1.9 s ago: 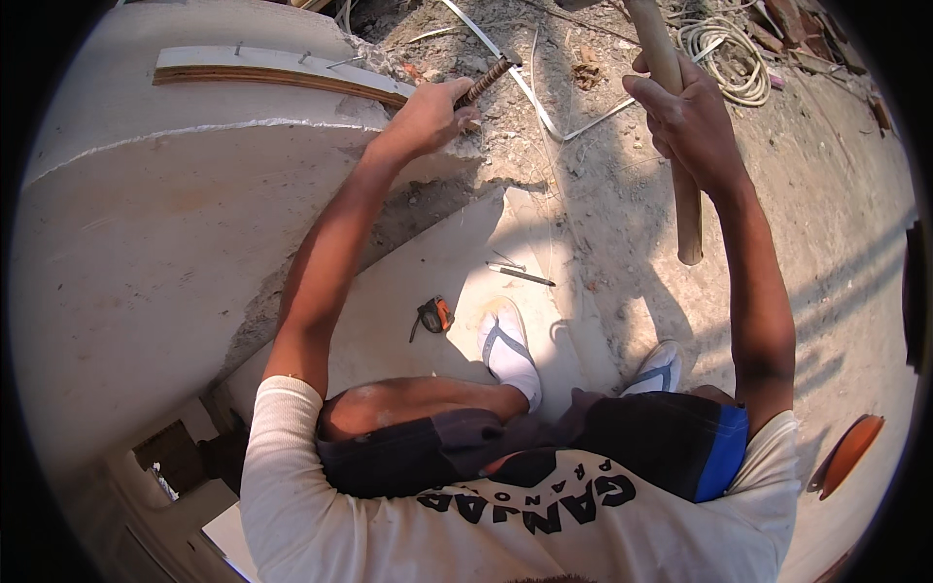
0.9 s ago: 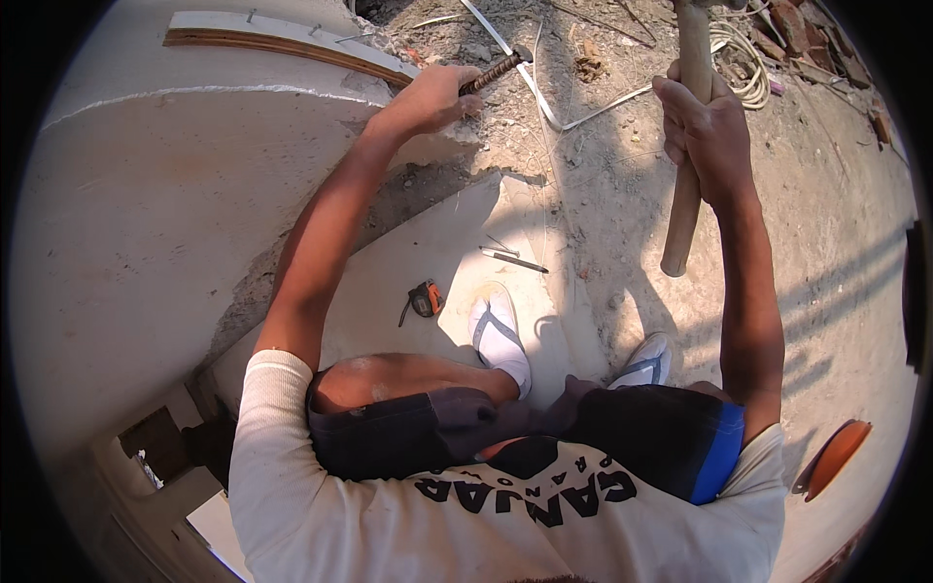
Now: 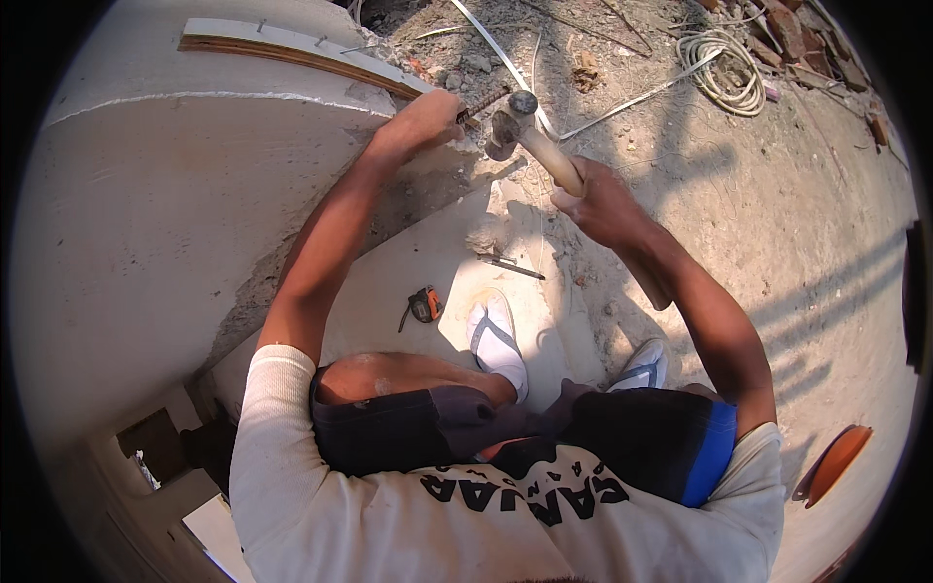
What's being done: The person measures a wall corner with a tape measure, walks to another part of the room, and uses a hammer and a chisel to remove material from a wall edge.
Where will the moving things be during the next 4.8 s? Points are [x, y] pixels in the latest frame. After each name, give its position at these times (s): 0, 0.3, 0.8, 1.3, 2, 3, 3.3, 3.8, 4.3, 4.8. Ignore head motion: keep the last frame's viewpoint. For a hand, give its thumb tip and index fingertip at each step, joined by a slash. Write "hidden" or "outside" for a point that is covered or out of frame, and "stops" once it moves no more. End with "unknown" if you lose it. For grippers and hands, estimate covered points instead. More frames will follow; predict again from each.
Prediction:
ball-peen hammer with wooden handle: [561, 169] [625, 127] [626, 165] [631, 174] [607, 203] [606, 201] [769, 207] [772, 201] [732, 157] [617, 198]
ribbed steel chisel: [466, 112] [488, 116] [492, 162] [485, 156] [471, 155] [482, 144] [470, 140] [470, 135] [472, 143] [472, 173]
left hand: [467, 126]/[464, 108] [486, 132]/[483, 116] [486, 173]/[497, 160] [484, 161]/[482, 158] [494, 150]/[477, 154] [490, 132]/[479, 134] [489, 131]/[477, 132] [489, 129]/[477, 130] [492, 140]/[477, 143] [479, 171]/[465, 165]
right hand: [569, 187]/[576, 169] [597, 148]/[609, 141] [599, 188]/[612, 184] [605, 198]/[619, 192] [592, 220]/[602, 217] [588, 215]/[597, 206] [697, 165]/[713, 172] [709, 163]/[726, 172] [665, 157]/[685, 161] [588, 225]/[601, 221]

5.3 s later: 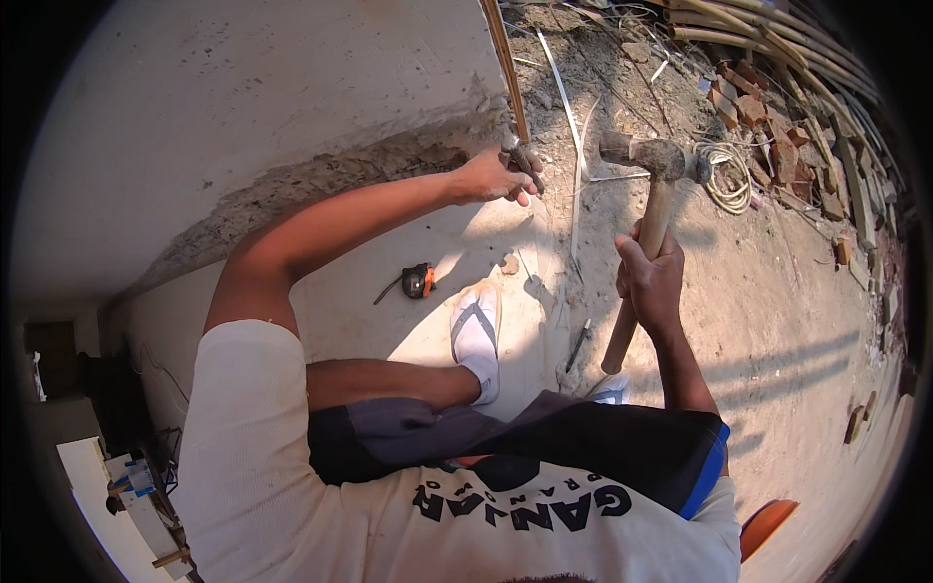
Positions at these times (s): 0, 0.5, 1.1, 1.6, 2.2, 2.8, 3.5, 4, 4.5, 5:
ball-peen hammer with wooden handle: [652, 233] [790, 254] [647, 249] [674, 287] [663, 263] [689, 260] [639, 229] [612, 217] [620, 248] [743, 257]
ribbed steel chisel: [523, 163] [576, 147] [537, 165] [544, 148] [542, 146] [549, 141] [550, 135] [537, 128] [533, 147] [528, 132]
left hand: [536, 180]/[539, 172] [587, 143]/[589, 142] [539, 162]/[542, 161] [545, 136]/[553, 139] [542, 137]/[550, 140] [545, 131]/[556, 135] [547, 126]/[554, 128] [532, 119]/[546, 118] [531, 135]/[539, 139] [516, 120]/[526, 124]
right hand: [622, 240]/[633, 238] [745, 245]/[756, 247] [617, 236]/[626, 242] [668, 266]/[673, 271] [658, 242]/[660, 245] [686, 232]/[686, 237] [621, 217]/[625, 220] [589, 211]/[593, 218] [597, 247]/[608, 246] [733, 216]/[736, 226]

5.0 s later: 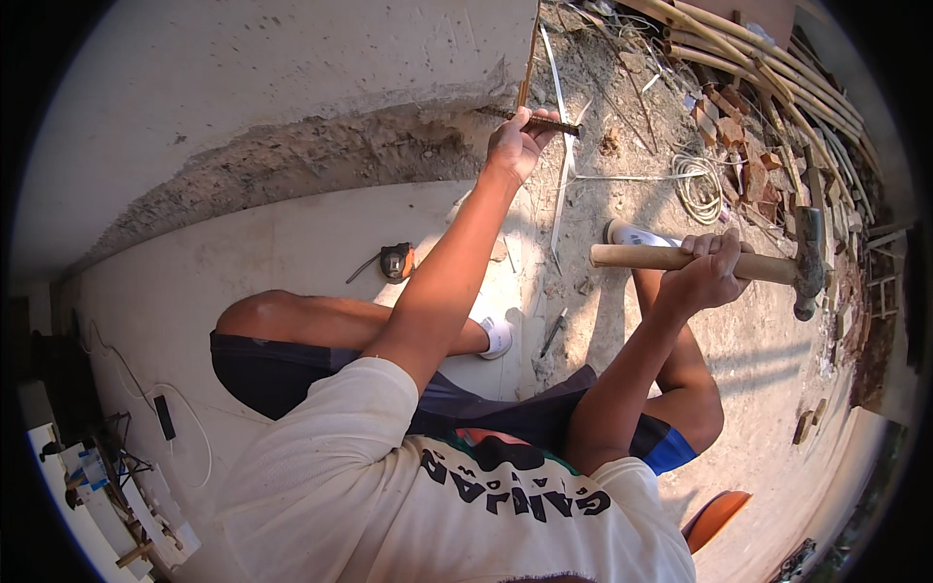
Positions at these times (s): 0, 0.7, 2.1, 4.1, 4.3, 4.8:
ball-peen hammer with wooden handle: [732, 264] [606, 210] [754, 236] [666, 230] [649, 226] [645, 250]
ribbed steel chisel: [532, 121] [547, 117] [533, 115] [518, 147] [505, 140] [481, 135]
left hand: [522, 107]/[531, 113] [532, 106]/[545, 111] [519, 101]/[531, 103] [517, 135]/[527, 138] [499, 130]/[507, 129] [458, 120]/[478, 114]
right hand: [728, 228]/[728, 237] [659, 205]/[663, 208] [744, 199]/[746, 208] [636, 219]/[650, 224] [619, 217]/[631, 219] [608, 229]/[617, 239]

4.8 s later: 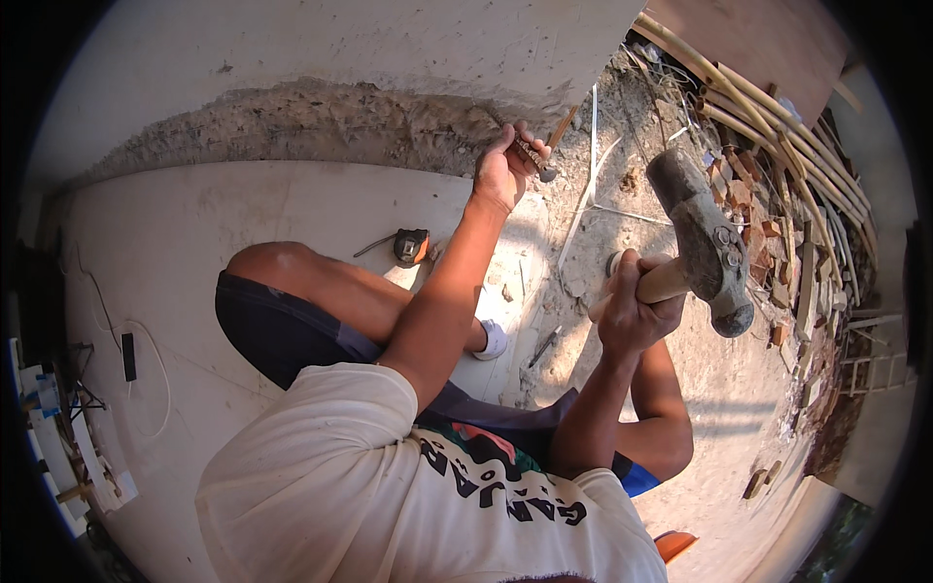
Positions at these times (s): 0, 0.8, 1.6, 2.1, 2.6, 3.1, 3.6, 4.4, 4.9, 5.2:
ball-peen hammer with wooden handle: [663, 280] [622, 291] [573, 228] [557, 214] [621, 242] [633, 248] [647, 253] [601, 242] [609, 233] [624, 243]
ribbed steel chisel: [522, 146] [513, 146] [510, 139] [503, 128] [472, 65] [548, 154] [522, 145] [521, 141] [511, 95] [517, 155]
left hand: [503, 126]/[524, 126] [489, 120]/[510, 116] [497, 121]/[512, 128] [494, 111]/[504, 118] [470, 65]/[477, 53] [543, 134]/[560, 148] [517, 123]/[528, 137] [510, 112]/[518, 123] [502, 88]/[513, 86] [517, 138]/[526, 144]
right hand: [634, 256]/[641, 266] [587, 245]/[584, 240] [559, 245]/[568, 236] [555, 234]/[560, 221] [597, 250]/[607, 239] [605, 253]/[615, 242] [616, 252]/[628, 244] [568, 228]/[574, 224] [586, 239]/[598, 231] [600, 246]/[610, 239]

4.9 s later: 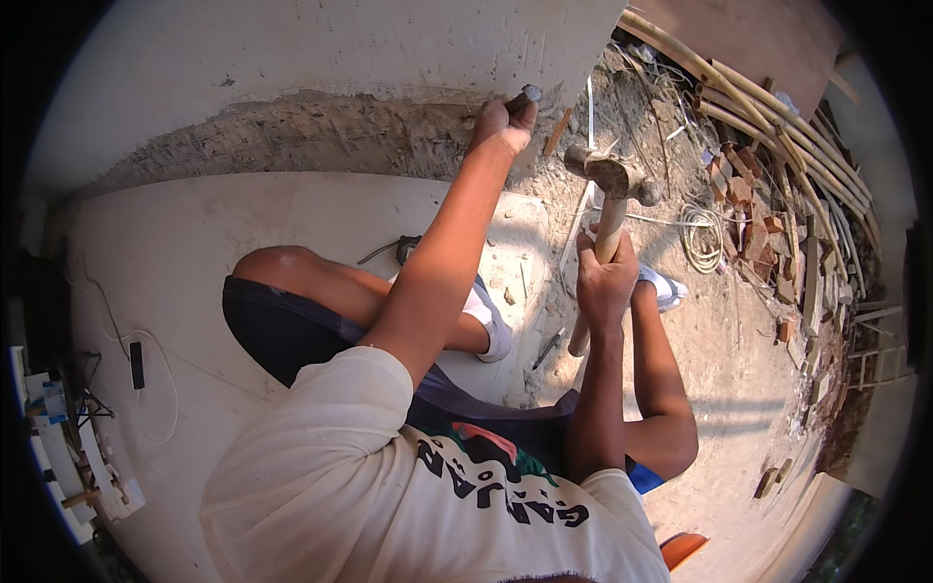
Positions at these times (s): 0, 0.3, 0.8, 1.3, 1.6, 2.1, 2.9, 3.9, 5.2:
ball-peen hammer with wooden handle: [609, 233] [624, 244] [650, 254] [647, 249] [649, 254] [646, 237] [681, 210] [607, 202] [616, 165]
ribbed steel chisel: [513, 103] [520, 161] [530, 159] [548, 183] [555, 175] [539, 154] [545, 145] [554, 146] [546, 137]
left hand: [504, 97]/[515, 94] [520, 145]/[529, 150] [532, 142]/[541, 154] [549, 161]/[558, 175] [549, 159]/[561, 170] [525, 137]/[535, 140] [524, 129]/[533, 129] [533, 135]/[547, 134] [524, 126]/[537, 122]
right hand: [587, 240]/[598, 232] [600, 246]/[610, 240] [623, 252]/[634, 243] [623, 247]/[633, 241] [623, 252]/[632, 245] [623, 251]/[632, 230] [638, 224]/[647, 206] [594, 215]/[604, 217] [603, 189]/[611, 196]

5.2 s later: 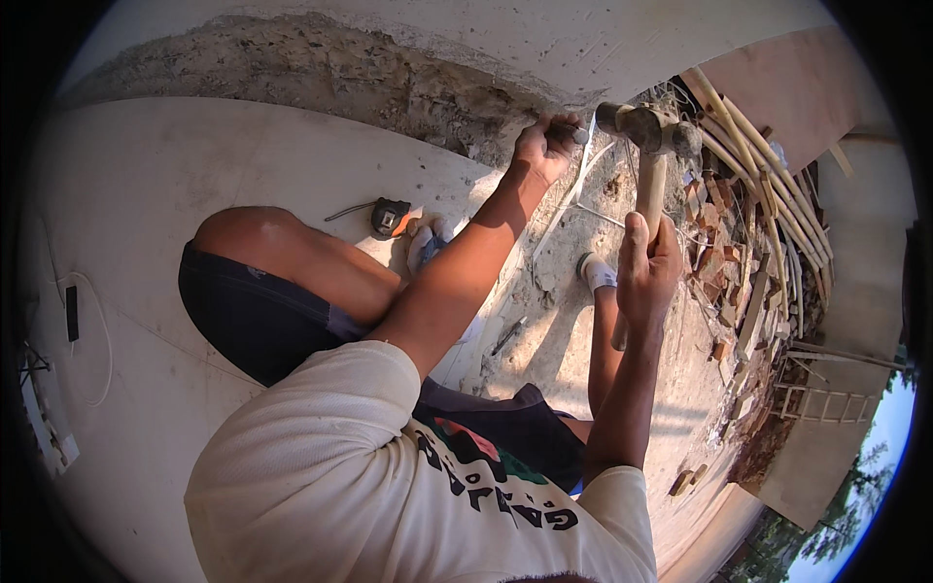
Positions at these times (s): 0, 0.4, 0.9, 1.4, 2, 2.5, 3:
ball-peen hammer with wooden handle: [650, 197] [622, 204] [744, 309] [783, 311] [720, 265] [687, 288] [758, 326]
ribbed steel chisel: [563, 131] [576, 127] [581, 131] [576, 128] [564, 163] [574, 166] [584, 152]
left hand: [542, 113]/[559, 113] [554, 118]/[575, 118] [555, 118]/[573, 117] [552, 113]/[571, 112] [558, 146]/[572, 159] [571, 148]/[582, 160] [577, 133]/[591, 145]
right hand: [633, 217]/[633, 222] [619, 220]/[626, 229] [715, 282]/[710, 259] [776, 290]/[757, 260] [700, 273]/[688, 268] [672, 298]/[660, 293] [752, 330]/[742, 304]

